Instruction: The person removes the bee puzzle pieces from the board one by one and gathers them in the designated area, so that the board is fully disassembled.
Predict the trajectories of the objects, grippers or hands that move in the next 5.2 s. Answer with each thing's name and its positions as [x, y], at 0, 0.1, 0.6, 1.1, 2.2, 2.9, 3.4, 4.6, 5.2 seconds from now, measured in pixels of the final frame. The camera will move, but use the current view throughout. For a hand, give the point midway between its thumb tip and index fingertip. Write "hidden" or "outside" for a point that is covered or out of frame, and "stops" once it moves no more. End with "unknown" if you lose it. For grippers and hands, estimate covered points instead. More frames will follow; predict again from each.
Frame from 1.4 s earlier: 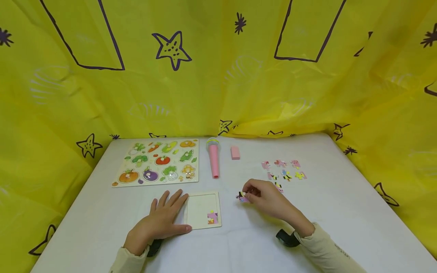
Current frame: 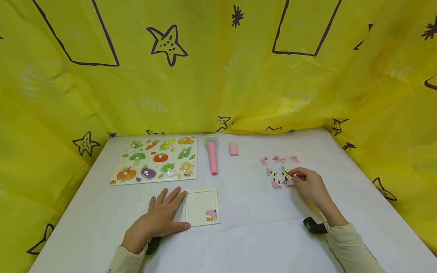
pink corner puzzle piece with orange patch: [211, 215] [211, 215] [211, 215] [211, 215] [211, 215] [211, 215] [211, 215] [236, 193] [268, 182]
right hand: [295, 177] [295, 178] [295, 184] [294, 184] [226, 203] [214, 218] [213, 220] [240, 190] [271, 179]

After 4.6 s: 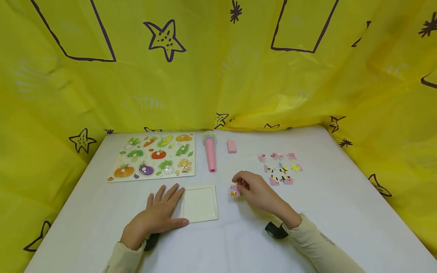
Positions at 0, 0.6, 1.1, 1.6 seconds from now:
pink corner puzzle piece with orange patch: [235, 190] [266, 179] [293, 171] [299, 175]
right hand: [238, 186] [269, 176] [290, 169] [302, 169]

